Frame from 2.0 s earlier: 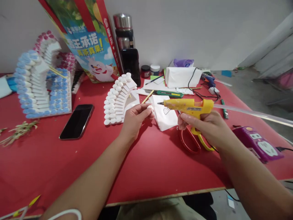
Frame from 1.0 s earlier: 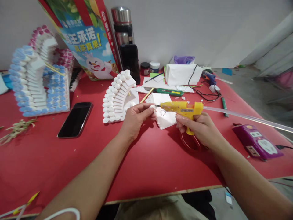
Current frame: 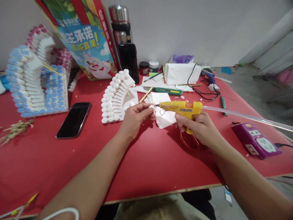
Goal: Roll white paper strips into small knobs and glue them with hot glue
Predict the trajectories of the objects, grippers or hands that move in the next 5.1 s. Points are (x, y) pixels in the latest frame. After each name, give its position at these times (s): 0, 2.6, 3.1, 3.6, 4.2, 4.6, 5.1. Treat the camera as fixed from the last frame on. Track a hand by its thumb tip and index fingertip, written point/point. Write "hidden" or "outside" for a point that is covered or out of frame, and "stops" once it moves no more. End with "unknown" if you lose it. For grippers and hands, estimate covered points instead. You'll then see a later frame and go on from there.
yellow hot glue gun: (184, 109) hidden (215, 101) stops

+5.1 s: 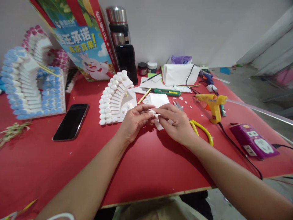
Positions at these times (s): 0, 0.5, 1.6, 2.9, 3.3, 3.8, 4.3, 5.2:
left hand: (155, 114)/(155, 108) (156, 115)/(156, 111) (155, 114)/(152, 111) (158, 117)/(152, 114) (158, 117)/(153, 112) (155, 116)/(153, 98) (159, 119)/(160, 101) (155, 111)/(151, 102)
right hand: (162, 119)/(150, 112) (163, 118)/(152, 112) (162, 118)/(155, 116) (162, 119)/(155, 118) (161, 118)/(156, 115) (160, 118)/(156, 116) (160, 116)/(161, 116) (182, 122)/(186, 119)

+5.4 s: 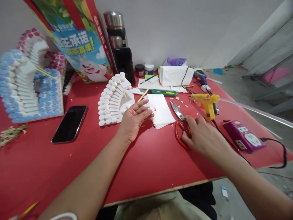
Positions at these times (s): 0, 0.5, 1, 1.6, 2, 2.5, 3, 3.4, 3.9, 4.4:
small rolled white paper knob: (152, 111) (152, 111) (154, 110) (154, 110) (154, 111) (154, 111) (155, 110) (155, 110) (156, 113) (157, 113)
scissors with red and yellow handles: (184, 121) (183, 124) (183, 128) (177, 128) (177, 129) (177, 129) (185, 125) (177, 127) (175, 128) (182, 128)
left hand: (153, 110)/(149, 102) (155, 114)/(150, 98) (158, 114)/(148, 95) (158, 114)/(149, 94) (159, 114)/(150, 95) (159, 115)/(150, 96) (157, 112)/(151, 98) (156, 111)/(152, 99) (157, 113)/(152, 99) (158, 113)/(153, 100)

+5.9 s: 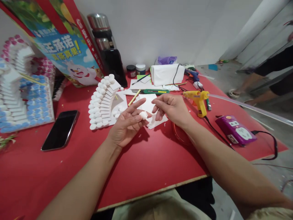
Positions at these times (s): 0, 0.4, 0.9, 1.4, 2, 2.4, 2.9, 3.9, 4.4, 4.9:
scissors with red and yellow handles: (177, 125) (177, 125) (177, 125) (177, 125) (177, 125) (177, 125) (177, 125) (183, 118) (169, 127) (166, 126)
left hand: (145, 117)/(146, 101) (147, 116)/(147, 109) (147, 115)/(142, 112) (147, 116)/(145, 113) (146, 117)/(146, 115) (146, 117)/(145, 116) (149, 117)/(144, 114) (143, 113)/(141, 108) (147, 117)/(145, 112) (150, 119)/(148, 117)
right hand: (153, 100)/(156, 106) (158, 99)/(154, 100) (146, 113)/(144, 114) (147, 108)/(146, 113) (146, 112)/(146, 113) (146, 113)/(146, 113) (142, 115)/(146, 113) (187, 128)/(184, 118) (163, 148)/(168, 124) (159, 147)/(163, 122)

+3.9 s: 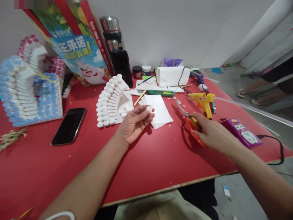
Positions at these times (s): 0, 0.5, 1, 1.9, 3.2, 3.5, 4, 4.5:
small rolled white paper knob: (149, 109) (155, 113) (154, 114) (155, 114) (162, 119) (160, 119) (159, 117) (158, 117)
scissors with red and yellow handles: (189, 119) (176, 126) (172, 126) (172, 128) (182, 128) (188, 120) (179, 127) (177, 128)
left hand: (150, 113)/(148, 108) (154, 116)/(152, 112) (157, 118)/(155, 116) (157, 117)/(156, 117) (162, 122)/(160, 118) (162, 122)/(160, 115) (160, 120)/(159, 116) (160, 119)/(159, 117)
right hand: (192, 129)/(189, 119) (169, 147)/(174, 124) (164, 146)/(169, 122) (165, 139)/(168, 124) (171, 134)/(177, 129) (179, 125)/(186, 121) (169, 143)/(176, 122) (166, 142)/(174, 126)

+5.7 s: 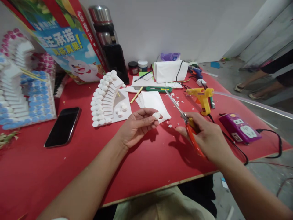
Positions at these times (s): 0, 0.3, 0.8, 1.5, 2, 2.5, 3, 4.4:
small rolled white paper knob: (156, 116) (154, 114) (153, 115) (153, 117) (157, 115) (156, 114) (156, 115) (147, 110)
scissors with red and yellow handles: (188, 122) (185, 123) (173, 126) (174, 127) (188, 120) (176, 125) (175, 127) (183, 127)
left hand: (157, 119)/(156, 113) (153, 114)/(155, 112) (153, 116)/(154, 115) (154, 118)/(154, 117) (156, 119)/(157, 112) (158, 119)/(154, 113) (158, 119)/(152, 115) (150, 112)/(150, 107)
right hand: (176, 128)/(182, 122) (174, 135)/(180, 120) (165, 138)/(171, 120) (169, 135)/(172, 122) (177, 126)/(184, 119) (167, 139)/(172, 121) (167, 136)/(172, 123) (147, 111)/(153, 113)

